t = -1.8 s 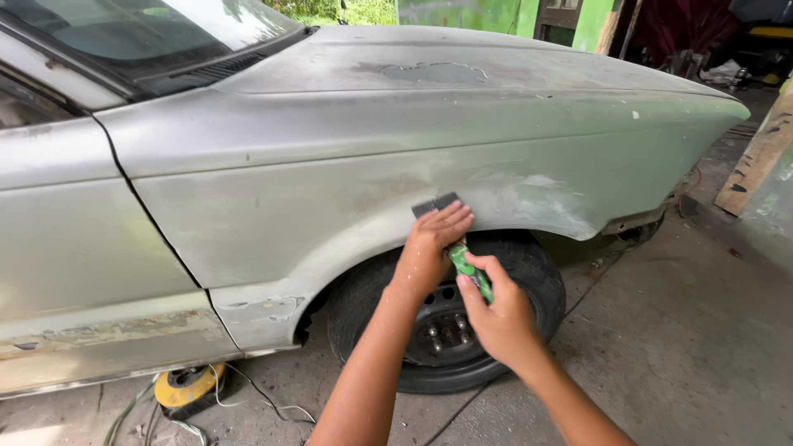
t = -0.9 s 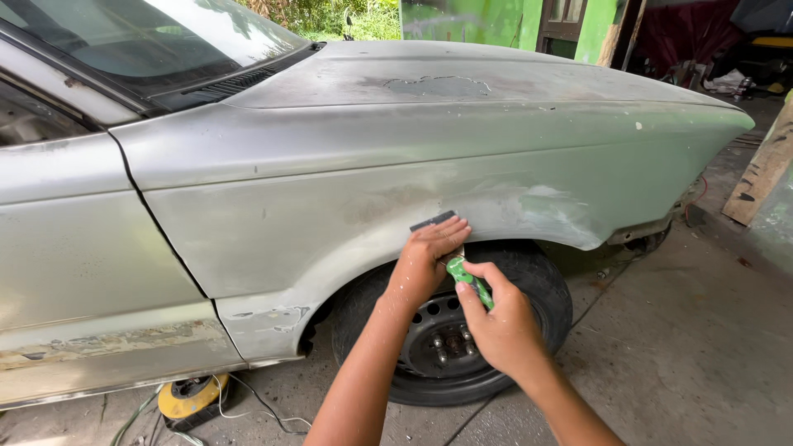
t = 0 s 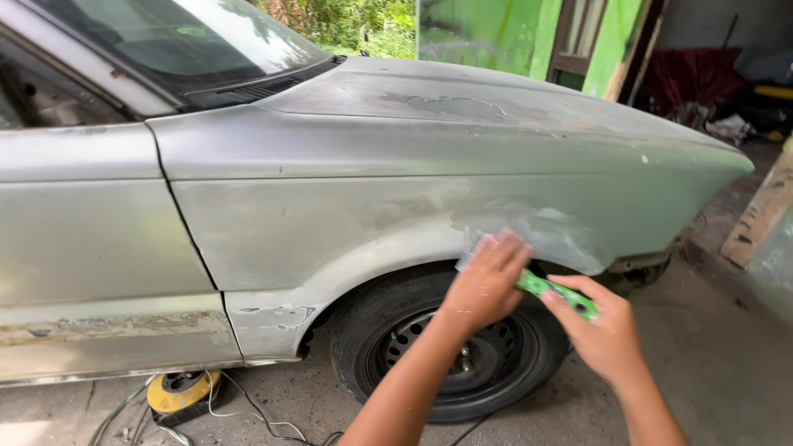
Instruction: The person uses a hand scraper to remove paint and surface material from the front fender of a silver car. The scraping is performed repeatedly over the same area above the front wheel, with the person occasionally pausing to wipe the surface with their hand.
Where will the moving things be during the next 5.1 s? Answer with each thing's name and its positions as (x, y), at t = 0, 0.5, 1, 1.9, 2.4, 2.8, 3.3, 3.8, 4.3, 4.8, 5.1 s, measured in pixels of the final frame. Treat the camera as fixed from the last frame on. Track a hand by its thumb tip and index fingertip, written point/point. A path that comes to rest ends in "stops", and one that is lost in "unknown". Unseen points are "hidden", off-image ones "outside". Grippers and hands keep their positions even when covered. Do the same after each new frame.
green-handled paint scraper: (527, 281) (533, 273) (531, 274) (527, 274) (514, 272) (514, 271) (498, 269) (506, 270) (489, 273) (485, 273) (480, 272)
left hand: (514, 291)/(530, 250) (539, 275)/(531, 267) (540, 271)/(527, 266) (537, 268)/(523, 268) (523, 261)/(506, 264) (520, 268)/(511, 263) (506, 258)/(490, 261) (512, 263)/(500, 263) (495, 265)/(484, 265) (490, 270)/(480, 266) (487, 270)/(480, 266)
right hand: (547, 295)/(546, 282) (551, 281)/(555, 273) (549, 289)/(551, 272) (545, 290)/(550, 271) (535, 288)/(538, 269) (529, 285)/(535, 265) (515, 284)/(521, 266) (525, 281)/(531, 264) (502, 286)/(509, 269) (499, 293)/(504, 274) (493, 288)/(498, 273)

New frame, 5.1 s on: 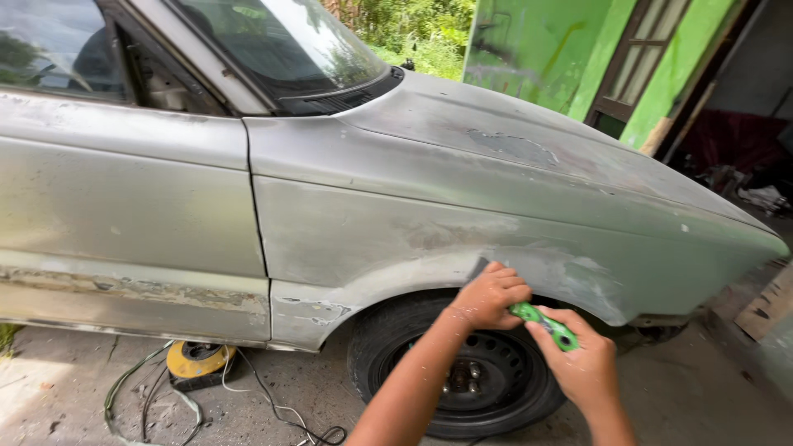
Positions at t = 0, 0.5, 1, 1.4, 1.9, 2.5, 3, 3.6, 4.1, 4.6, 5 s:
green-handled paint scraper: (522, 308) (528, 313) (526, 316) (515, 312) (516, 315) (509, 312) (504, 316) (520, 342) (524, 333) (526, 336) (531, 325)
left hand: (527, 307)/(521, 302) (531, 314)/(526, 308) (531, 316)/(524, 310) (521, 311)/(511, 307) (521, 314)/(513, 307) (514, 309)/(504, 307) (511, 317)/(506, 309) (554, 343)/(520, 334) (554, 322)/(528, 327) (554, 329)/(528, 335) (556, 321)/(531, 324)
right hand: (534, 326)/(541, 314) (543, 330)/(547, 322) (540, 337)/(546, 325) (529, 331)/(533, 322) (529, 336)/(537, 324) (523, 332)/(530, 322) (516, 334)/(524, 330) (526, 368)/(518, 347) (520, 360)/(503, 355) (525, 361)/(512, 361) (536, 349)/(523, 346)

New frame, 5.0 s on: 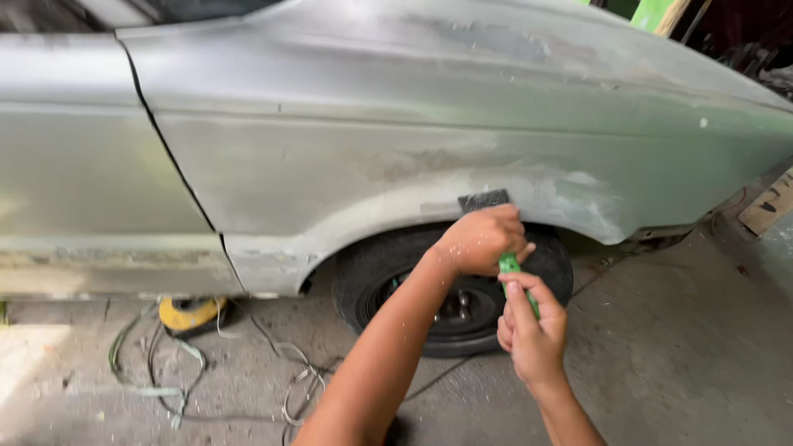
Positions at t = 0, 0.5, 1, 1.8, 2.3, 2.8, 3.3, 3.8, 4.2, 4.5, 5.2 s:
green-handled paint scraper: (508, 258) (509, 254) (507, 251) (492, 256) (481, 257) (474, 257) (468, 257) (467, 264) (458, 253) (462, 253) (480, 253)
left hand: (536, 250)/(510, 255) (535, 248)/(511, 254) (536, 243)/(509, 251) (520, 249)/(495, 257) (509, 244)/(484, 255) (501, 242)/(476, 253) (497, 243)/(472, 254) (496, 250)/(471, 260) (487, 240)/(466, 249) (489, 241)/(465, 249) (508, 244)/(485, 252)
right hand: (513, 285)/(499, 282) (520, 279)/(507, 272) (515, 279)/(502, 280) (496, 285)/(484, 286) (486, 286)/(474, 288) (477, 286)/(465, 291) (470, 287)/(457, 289) (467, 293)/(453, 296) (459, 281)/(446, 285) (463, 283)/(450, 283) (484, 279)/(470, 281)

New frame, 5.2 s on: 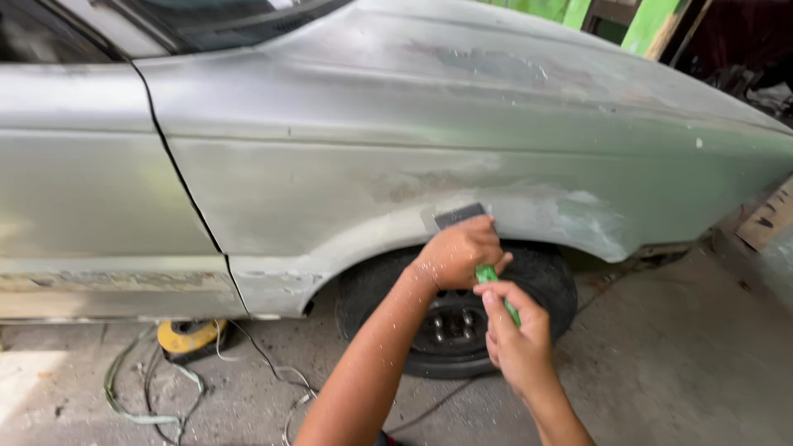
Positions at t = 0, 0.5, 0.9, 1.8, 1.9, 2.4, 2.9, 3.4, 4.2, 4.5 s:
green-handled paint scraper: (484, 269) (488, 271) (486, 268) (465, 265) (466, 265) (486, 272) (494, 263) (496, 265) (506, 269) (508, 259)
left hand: (512, 260)/(489, 268) (515, 263)/(491, 273) (513, 256)/(494, 265) (496, 257)/(468, 266) (495, 260)/(474, 268) (515, 263)/(491, 269) (524, 258)/(500, 264) (525, 262)/(499, 268) (533, 261)/(510, 268) (536, 255)/(508, 261)
right hand: (489, 295)/(475, 297) (492, 297)/(478, 296) (492, 292)/(478, 290) (466, 290)/(451, 290) (464, 289)/(450, 288) (490, 299)/(475, 300) (496, 289)/(481, 288) (498, 290)/(483, 289) (509, 289)/(492, 287) (508, 287)/(490, 286)

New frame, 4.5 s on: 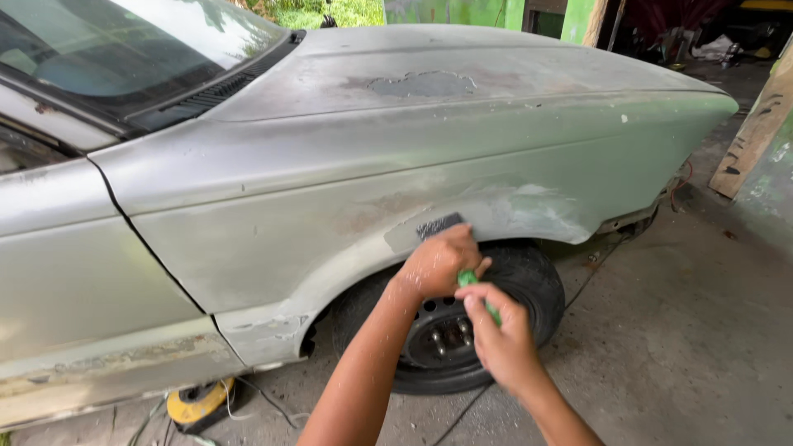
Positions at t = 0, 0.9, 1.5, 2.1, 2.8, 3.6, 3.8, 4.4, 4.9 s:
green-handled paint scraper: (466, 274) (451, 280) (448, 297) (452, 292) (460, 285) (474, 274) (475, 281) (461, 319) (449, 307)
left hand: (491, 265)/(469, 275) (474, 266)/(455, 272) (474, 282)/(452, 290) (478, 278)/(454, 286) (484, 270)/(465, 278) (496, 264)/(479, 271) (497, 269)/(479, 273) (471, 310)/(469, 303) (476, 304)/(454, 308)
right hand: (469, 300)/(454, 303) (453, 305)/(440, 308) (446, 325)/(432, 324) (452, 319)/(438, 318) (461, 310)/(446, 305) (482, 300)/(466, 297) (482, 303)/(467, 300) (469, 346)/(457, 337) (461, 330)/(454, 332)

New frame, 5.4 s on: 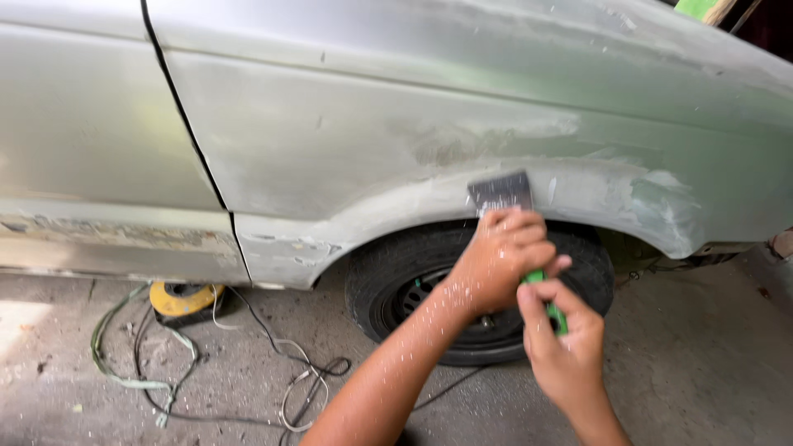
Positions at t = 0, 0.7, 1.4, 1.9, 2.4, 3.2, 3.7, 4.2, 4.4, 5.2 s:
green-handled paint scraper: (527, 260) (521, 257) (522, 246) (522, 255) (523, 253) (518, 259) (528, 252) (520, 247) (509, 260) (506, 260)
left hand: (567, 260)/(535, 267) (559, 257)/(524, 267) (560, 242)/(525, 254) (557, 254)/(523, 264) (557, 247)/(533, 259) (538, 266)/(532, 271) (562, 248)/(534, 263) (538, 251)/(530, 258) (527, 268)/(523, 269) (538, 257)/(514, 273)
right hand: (523, 290)/(522, 314) (509, 282)/(508, 305) (507, 279)/(506, 295) (507, 285)/(509, 303) (506, 289)/(508, 298) (508, 291)/(504, 300) (518, 284)/(514, 298) (508, 277)/(505, 290) (497, 291)/(492, 297) (499, 290)/(491, 301)

